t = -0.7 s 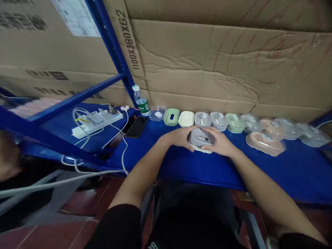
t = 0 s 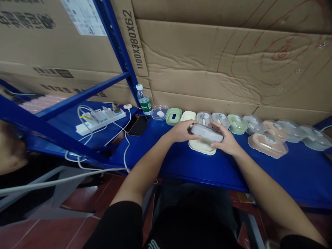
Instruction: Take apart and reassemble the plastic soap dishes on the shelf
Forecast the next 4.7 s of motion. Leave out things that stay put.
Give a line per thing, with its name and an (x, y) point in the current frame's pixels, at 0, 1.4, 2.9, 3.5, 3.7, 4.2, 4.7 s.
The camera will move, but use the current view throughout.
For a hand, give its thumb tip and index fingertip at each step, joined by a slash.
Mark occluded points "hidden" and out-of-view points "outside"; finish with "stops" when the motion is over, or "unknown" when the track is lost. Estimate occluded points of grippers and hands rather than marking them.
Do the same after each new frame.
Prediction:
grey soap dish tray: (206, 133) (175, 113) stops
cream soap dish base: (202, 147) (201, 143) (201, 144) (206, 134) (213, 129) (215, 123) (192, 117)
left hand: (200, 138)/(199, 124) (175, 121)/(171, 121) (174, 122)/(173, 120) (199, 132)/(199, 126) (204, 135)/(203, 132) (199, 133)/(201, 128) (188, 126)/(188, 125)
right hand: (207, 145)/(209, 123) (203, 151)/(200, 138) (204, 157)/(200, 138) (207, 144)/(206, 130) (217, 131)/(219, 128) (227, 120)/(227, 119) (213, 130)/(213, 122)

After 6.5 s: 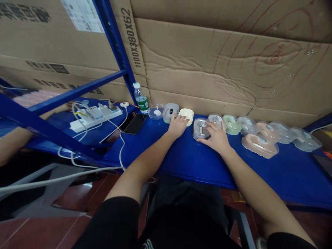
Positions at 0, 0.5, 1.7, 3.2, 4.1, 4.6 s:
clear soap dish lid: (201, 128) (198, 131) (211, 127) (156, 109) stops
grey soap dish tray: (201, 131) (198, 135) (202, 137) (201, 136) (200, 134) (208, 128)
left hand: (186, 126)/(191, 121) (189, 126)/(191, 121) (196, 127)/(202, 119) (159, 111)/(154, 109) (158, 109)/(149, 106) (197, 132)/(203, 125)
right hand: (198, 137)/(201, 127) (195, 145)/(194, 128) (225, 132)/(217, 125) (203, 134)/(203, 129) (198, 147)/(197, 133) (215, 126)/(210, 131)

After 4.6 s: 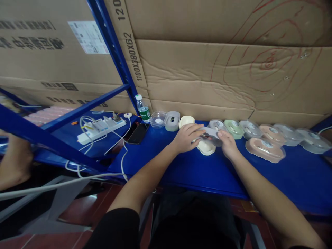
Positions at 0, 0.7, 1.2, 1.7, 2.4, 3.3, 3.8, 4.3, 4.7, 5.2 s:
grey soap dish tray: (209, 134) (192, 112) (172, 115) stops
cream soap dish base: (206, 147) (206, 147) (200, 142) (200, 142) (199, 139) (203, 129) (199, 128) (203, 119) (188, 116) (189, 121)
left hand: (199, 138)/(204, 130) (192, 129)/(182, 125) (176, 122)/(170, 122) (175, 123)/(170, 120) (174, 123)/(171, 120) (193, 132)/(194, 124) (204, 143)/(201, 124) (198, 133)/(197, 133) (187, 127)/(189, 125) (187, 130)/(186, 127)
right hand: (216, 131)/(212, 137) (216, 130)/(215, 129) (201, 151)/(200, 140) (201, 153)/(198, 142) (202, 149)/(199, 142) (205, 139)/(206, 138) (201, 144)/(200, 134) (197, 150)/(199, 127) (206, 140)/(205, 130) (210, 137)/(214, 127)

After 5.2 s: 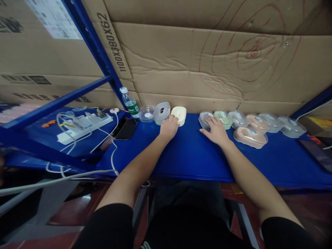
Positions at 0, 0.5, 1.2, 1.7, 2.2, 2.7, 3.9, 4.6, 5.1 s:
clear soap dish lid: (206, 119) (205, 120) (198, 124) (199, 123) (197, 113) (145, 105) (146, 111) (143, 111) (143, 111)
grey soap dish tray: (206, 122) (205, 123) (199, 128) (198, 132) (198, 132) (197, 132) (197, 131) (192, 137) (192, 132)
left hand: (177, 124)/(176, 121) (178, 124)/(175, 121) (187, 131)/(185, 120) (189, 130)/(190, 118) (187, 130)/(182, 122) (149, 111)/(143, 108) (147, 112)/(140, 109) (194, 144)/(194, 123) (191, 142)/(192, 122)
right hand: (200, 130)/(204, 119) (203, 128)/(206, 116) (198, 131)/(199, 121) (210, 121)/(206, 117) (215, 115)/(211, 112) (200, 127)/(202, 121) (194, 139)/(196, 127) (191, 145)/(187, 132) (192, 142)/(190, 128)

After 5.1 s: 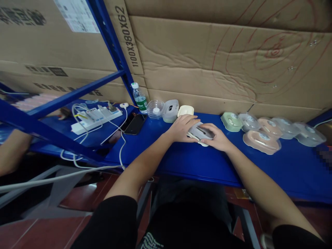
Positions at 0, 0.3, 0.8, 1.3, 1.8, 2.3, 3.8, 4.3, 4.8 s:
grey soap dish tray: (201, 132) (204, 130) (212, 127) (178, 95) (172, 104) stops
cream soap dish base: (203, 143) (203, 143) (203, 143) (203, 143) (203, 143) (198, 139) (198, 139) (197, 139) (194, 139)
left hand: (199, 142)/(201, 121) (196, 131)/(200, 119) (200, 138)/(206, 124) (179, 110)/(174, 110) (176, 112)/(164, 103) (175, 114)/(168, 106) (171, 109)/(169, 107) (175, 114)/(170, 108) (175, 113)/(169, 110)
right hand: (201, 141)/(199, 127) (204, 136)/(204, 123) (227, 114)/(213, 121) (220, 116)/(213, 123) (207, 127)/(207, 128) (201, 141)/(200, 134) (201, 142)/(199, 134) (201, 149)/(199, 134) (207, 147)/(203, 142)

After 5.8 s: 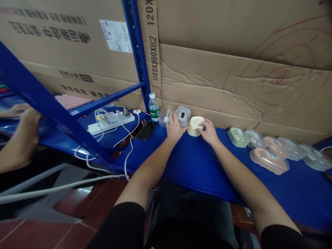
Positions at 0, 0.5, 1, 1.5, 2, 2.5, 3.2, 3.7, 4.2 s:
clear soap dish lid: (239, 136) (239, 136) (239, 136) (232, 132) (225, 137) (218, 136) (219, 125) (167, 112) (168, 116)
green soap dish tray: (239, 138) (239, 138) (239, 138) (232, 134) (225, 140) (215, 146) stops
left hand: (187, 128)/(176, 111) (188, 127)/(175, 111) (187, 126)/(175, 111) (187, 124)/(175, 111) (189, 124)/(179, 111) (203, 134)/(200, 122) (207, 141)/(202, 133) (169, 117)/(163, 110) (170, 117)/(166, 111)
right hand: (196, 129)/(198, 127) (195, 132)/(198, 122) (194, 132)/(200, 122) (223, 133)/(231, 124) (222, 141)/(228, 132) (219, 145)/(218, 134) (241, 130)/(232, 128) (233, 134)/(228, 130) (212, 155)/(211, 140)

